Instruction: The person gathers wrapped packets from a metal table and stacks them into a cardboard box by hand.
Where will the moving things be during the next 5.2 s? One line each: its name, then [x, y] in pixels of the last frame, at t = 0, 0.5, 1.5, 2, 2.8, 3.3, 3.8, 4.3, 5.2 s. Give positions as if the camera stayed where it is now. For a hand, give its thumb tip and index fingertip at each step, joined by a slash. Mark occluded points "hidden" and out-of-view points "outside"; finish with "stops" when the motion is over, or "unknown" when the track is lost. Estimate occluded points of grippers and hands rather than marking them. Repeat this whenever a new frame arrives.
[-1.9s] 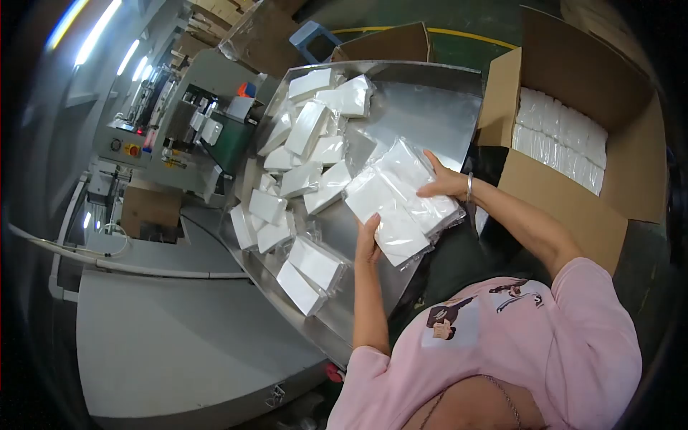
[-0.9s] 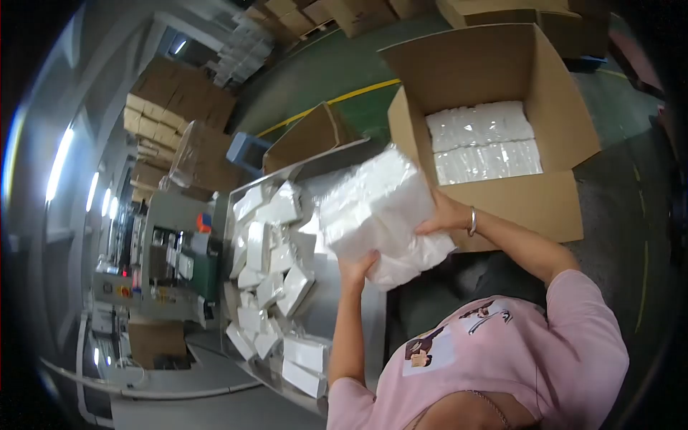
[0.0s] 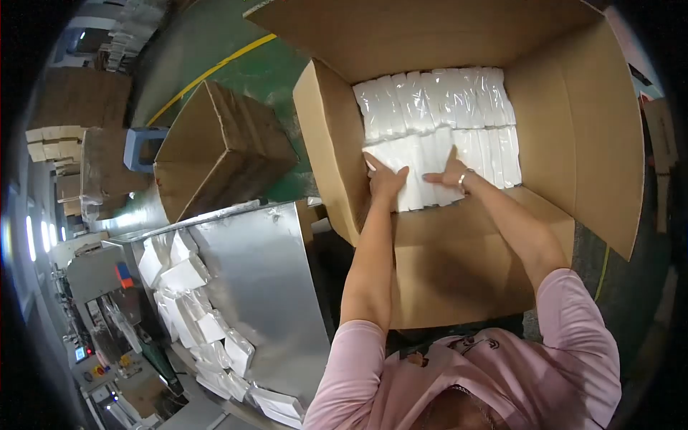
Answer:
right hand: [424, 181]/[457, 147] [420, 161]/[424, 139] unknown

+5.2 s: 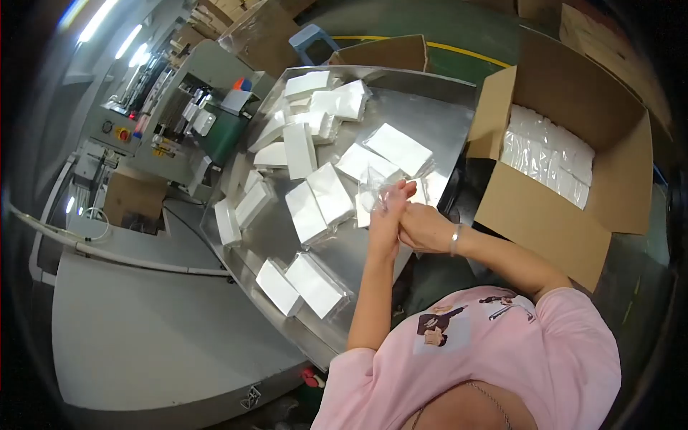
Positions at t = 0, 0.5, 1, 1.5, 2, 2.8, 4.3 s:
empty clear plastic wrapper: [378, 193] [443, 181] [414, 180] [423, 175] outside hidden hidden
bundle of wrapped white packets: hidden hidden hidden hidden hidden [396, 197] [326, 246]
left hand: [396, 193]/[396, 181] [440, 191]/[438, 175] [380, 151]/[385, 161] [397, 154]/[404, 161] [360, 210]/[355, 205] [385, 203]/[382, 207] [305, 262]/[307, 261]
right hand: [397, 227]/[386, 206] [507, 182]/[531, 143] unknown

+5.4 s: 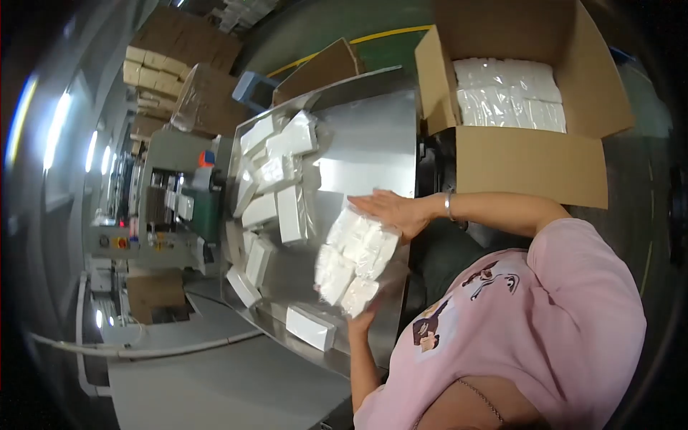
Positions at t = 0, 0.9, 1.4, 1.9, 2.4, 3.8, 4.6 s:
bundle of wrapped white packets: [357, 258] [560, 44] [547, 106] [544, 114] [538, 118] hidden hidden
left hand: [375, 297]/[369, 289] [537, 66]/[498, 44] [547, 108]/[523, 83] [541, 127]/[525, 95] [465, 100]/[461, 99] [240, 157]/[232, 161] [298, 175]/[283, 167]
right hand: [400, 247]/[352, 201] [578, 46]/[611, 33] [551, 109]/[561, 86] [552, 117]/[558, 99] [533, 92]/[535, 82] [298, 133]/[287, 116] [323, 185]/[307, 154]

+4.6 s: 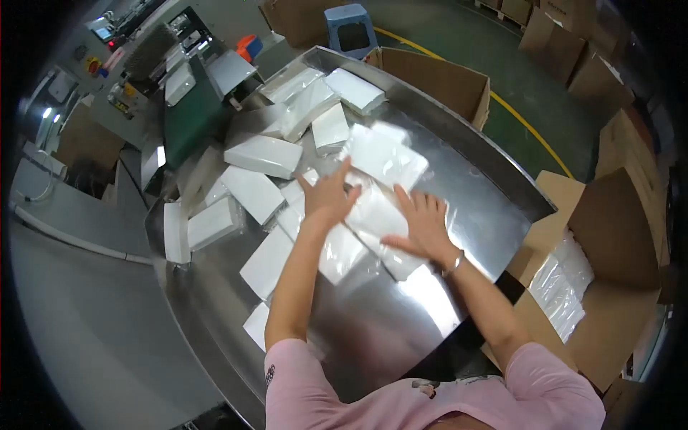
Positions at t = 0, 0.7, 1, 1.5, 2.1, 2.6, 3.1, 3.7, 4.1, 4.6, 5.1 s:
stack of wrapped white packets: [335, 247] [324, 313] [311, 331] [376, 356] [378, 383] [273, 381] [281, 341] [349, 308] [342, 321] [561, 255] [579, 230]
stack of wrapped white packets: [389, 158] [403, 215] [433, 236] [423, 331] [426, 364] [409, 231] [335, 196] [408, 297] [433, 349] [599, 288] [589, 259]
left hand: [357, 190]/[346, 160] [321, 315]/[281, 305] [300, 331]/[303, 314] [372, 360]/[362, 339] [379, 391]/[380, 369] [264, 387]/[266, 366] [277, 344]/[276, 332] [351, 315]/[344, 285] [356, 363]/[358, 346] [562, 307]/[568, 250] [577, 247]/[587, 215]
right hand: [384, 241]/[399, 187] [410, 229]/[427, 198] [443, 259]/[447, 237] [435, 347]/[455, 295] [430, 378]/[425, 355] [445, 232]/[423, 229] [341, 199]/[365, 182] [421, 318]/[426, 266] [445, 366]/[474, 312] [595, 311]/[624, 270] [587, 257]/[601, 271]

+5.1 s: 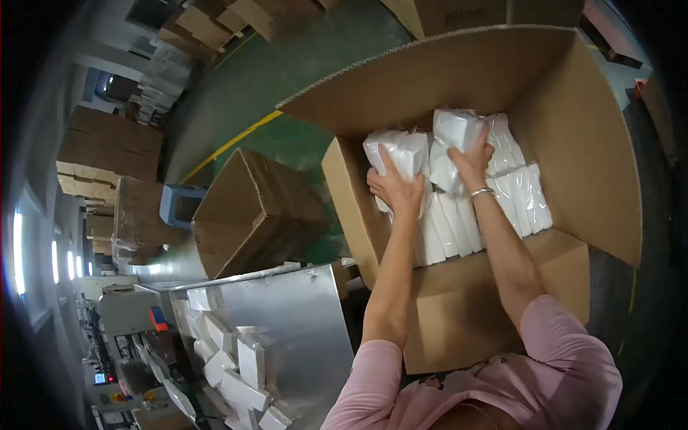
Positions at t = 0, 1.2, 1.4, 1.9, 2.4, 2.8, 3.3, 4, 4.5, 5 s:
stack of wrapped white packets: [457, 145] [441, 155] [441, 154] [441, 154] [441, 154] [441, 154] [441, 154] hidden hidden hidden
wrapped white packet: hidden hidden hidden [248, 398] [295, 403] [325, 398] [507, 149] [460, 144] hidden hidden
stack of wrapped white packets: hidden hidden hidden hidden [312, 425] [312, 425] [312, 425] [312, 425] [316, 425] [293, 421]
stack of wrapped white packets: hidden hidden hidden hidden [268, 426] [268, 426] [291, 397] [291, 389] [308, 410] [266, 420]
left hand: [418, 175]/[377, 148] [421, 158]/[414, 138] [432, 176]/[432, 167] [264, 404]/[252, 400] [309, 412]/[292, 408] [339, 421]/[324, 414] [308, 400]/[296, 395] [310, 402]/[305, 396] outside outside
right hand: [450, 150]/[487, 126] [424, 163]/[454, 141] [431, 163]/[455, 140] [486, 172]/[480, 170] [348, 365]/[343, 352] [328, 405]/[329, 387] [500, 160]/[521, 146] [448, 146]/[450, 134] [302, 396]/[283, 374] [267, 416]/[258, 402]

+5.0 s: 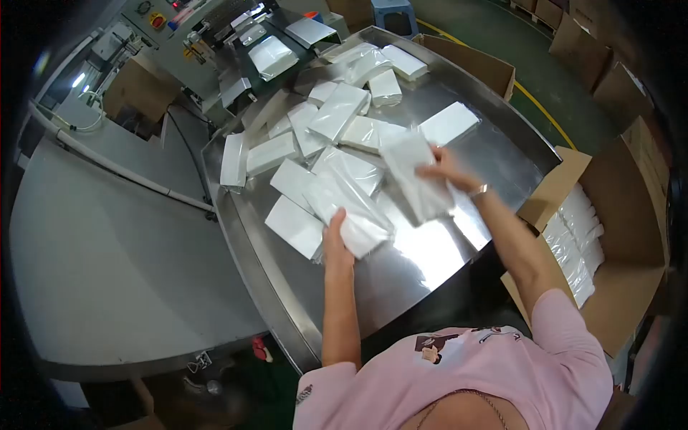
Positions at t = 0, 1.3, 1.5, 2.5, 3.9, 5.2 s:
stack of wrapped white packets: [347, 210] [287, 168] [323, 171] [391, 201] [397, 206] [538, 233]
stack of wrapped white packets: [416, 174] [432, 119] [429, 146] [431, 163] [487, 226] [602, 249]
left hand: [343, 210]/[350, 205] [285, 161]/[283, 158] [324, 161]/[320, 159] [394, 194]/[391, 196] [423, 258]/[421, 243] [563, 235]/[558, 234]
right hand: [418, 173]/[412, 156] [432, 118]/[433, 112] [429, 151]/[430, 137] [428, 167]/[437, 151] [477, 258]/[503, 190] [596, 245]/[606, 261]

